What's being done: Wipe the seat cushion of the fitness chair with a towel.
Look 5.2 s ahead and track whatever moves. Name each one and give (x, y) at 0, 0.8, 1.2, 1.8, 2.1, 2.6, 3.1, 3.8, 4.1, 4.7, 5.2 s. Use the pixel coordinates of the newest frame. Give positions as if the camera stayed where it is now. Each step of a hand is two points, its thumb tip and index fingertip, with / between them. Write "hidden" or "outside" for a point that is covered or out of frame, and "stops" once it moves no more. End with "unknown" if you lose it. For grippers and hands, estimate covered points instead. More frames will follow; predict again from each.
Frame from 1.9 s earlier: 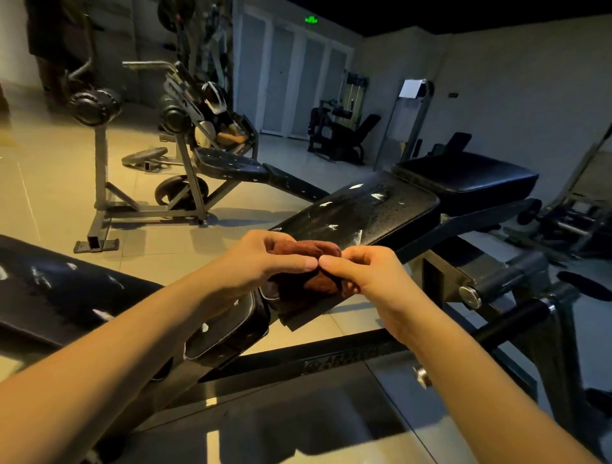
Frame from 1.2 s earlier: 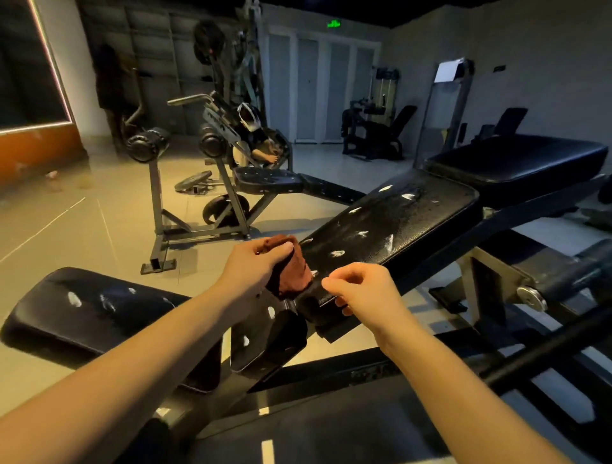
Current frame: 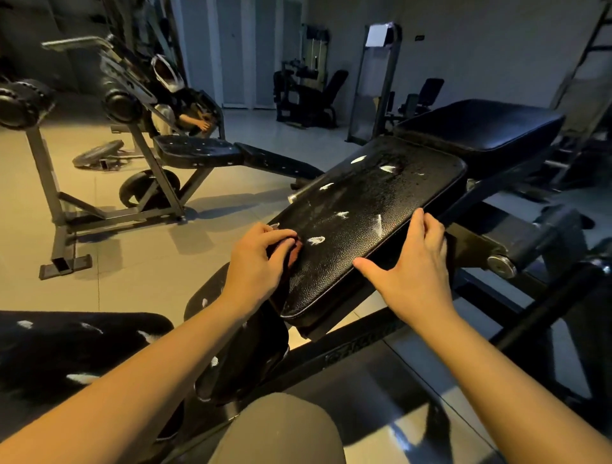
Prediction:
small dark red towel: (290, 252) (271, 235) (270, 230) (278, 219) (320, 253) (317, 259) (306, 270) (250, 236) (299, 272) (291, 234) (282, 222)
left hand: (290, 240)/(295, 231) (281, 227)/(282, 217) (282, 227)/(286, 214) (288, 212)/(292, 203) (331, 260)/(341, 245) (331, 272)/(343, 258) (317, 280)/(330, 264) (263, 229)/(267, 222) (308, 281)/(322, 266) (304, 229)/(310, 220) (296, 216)/(301, 208)
right hand: (353, 260)/(420, 206) (345, 283)/(417, 212) (346, 283)/(417, 213) (343, 280)/(417, 212) stops

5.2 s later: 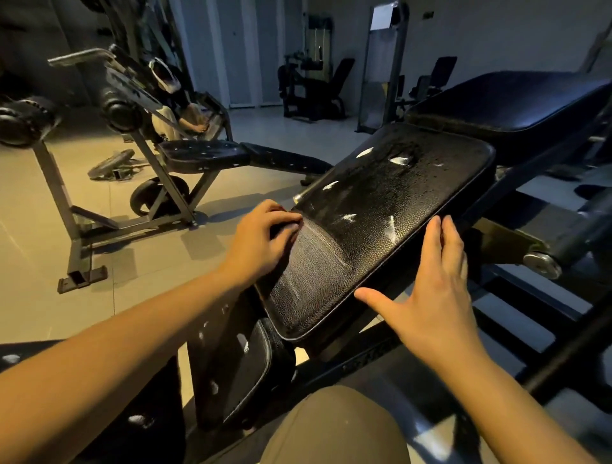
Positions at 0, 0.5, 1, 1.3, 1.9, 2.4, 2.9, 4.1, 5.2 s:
small dark red towel: (282, 230) (288, 225) (280, 235) (316, 281) (281, 278) (288, 274) (295, 271) (283, 229) (325, 263)
left hand: (298, 222)/(303, 212) (303, 218)/(307, 209) (295, 226)/(300, 217) (330, 295)/(342, 277) (296, 284)/(306, 270) (302, 280)/(313, 265) (313, 274)/(324, 260) (299, 224)/(303, 217) (342, 263)/(353, 251)

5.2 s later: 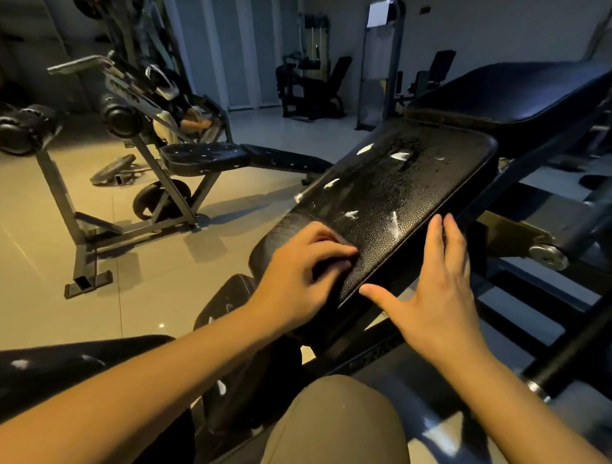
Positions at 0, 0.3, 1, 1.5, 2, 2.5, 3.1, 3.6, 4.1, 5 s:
small dark red towel: (328, 262) (273, 222) (324, 258) (315, 275) (307, 267) (311, 258) (334, 271) (326, 267) (326, 270) (322, 242)
left hand: (345, 261)/(355, 249) (285, 212)/(286, 207) (340, 255)/(347, 245) (333, 275)/(342, 261) (325, 269)/(334, 255) (328, 256)/(338, 243) (351, 284)/(363, 270) (343, 276)/(354, 262) (342, 287)/(355, 271) (339, 240)/(346, 228)

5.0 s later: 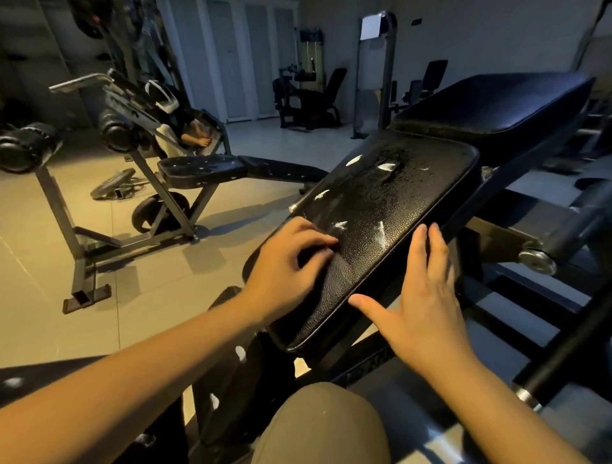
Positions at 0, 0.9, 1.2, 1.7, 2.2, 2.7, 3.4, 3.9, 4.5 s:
small dark red towel: (312, 253) (289, 212) (343, 249) (329, 242) (327, 237) (336, 229) (296, 210) (301, 208) (332, 231)
left hand: (328, 250)/(335, 238) (300, 206)/(302, 203) (353, 251)/(362, 239) (340, 242)/(347, 233) (341, 236)/(346, 229) (347, 232)/(349, 218) (309, 210)/(307, 207) (313, 207)/(309, 207) (346, 234)/(344, 229)

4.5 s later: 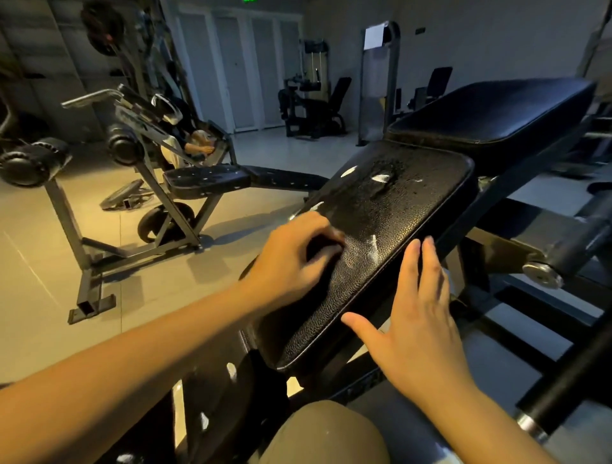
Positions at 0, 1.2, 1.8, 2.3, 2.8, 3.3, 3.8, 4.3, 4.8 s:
small dark red towel: (324, 245) (336, 264) (325, 219) (317, 209) (307, 208) (318, 208) (311, 222) (321, 205) (318, 211)
left hand: (338, 248)/(336, 243) (345, 268)/(344, 261) (336, 221)/(335, 217) (326, 212)/(327, 209) (318, 208)/(318, 207) (329, 208)/(327, 206) (323, 224)/(322, 222) (331, 206)/(330, 203) (329, 212)/(328, 209)

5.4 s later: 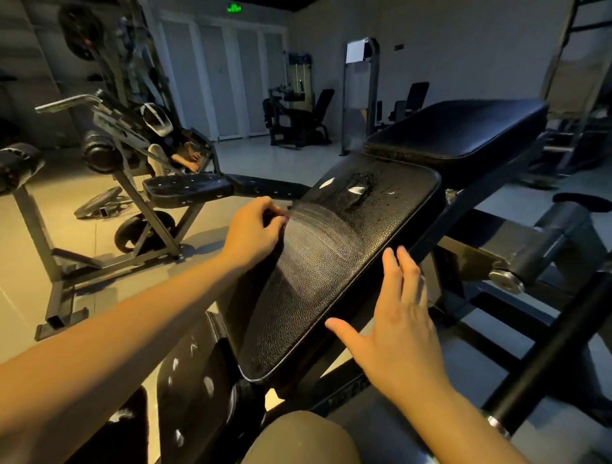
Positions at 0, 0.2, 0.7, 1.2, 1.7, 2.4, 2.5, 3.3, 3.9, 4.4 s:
small dark red towel: (275, 216) (314, 236) (302, 223) (296, 214) (297, 213) (345, 257) (331, 251) (288, 215) (313, 226) (316, 219)
left hand: (286, 216)/(283, 216) (326, 239)/(324, 235) (313, 221)/(309, 220) (308, 216)/(305, 215) (308, 215)/(305, 213) (354, 261)/(353, 256) (339, 254)/(339, 249) (298, 219)/(295, 216) (326, 227)/(323, 224) (329, 222)/(325, 219)

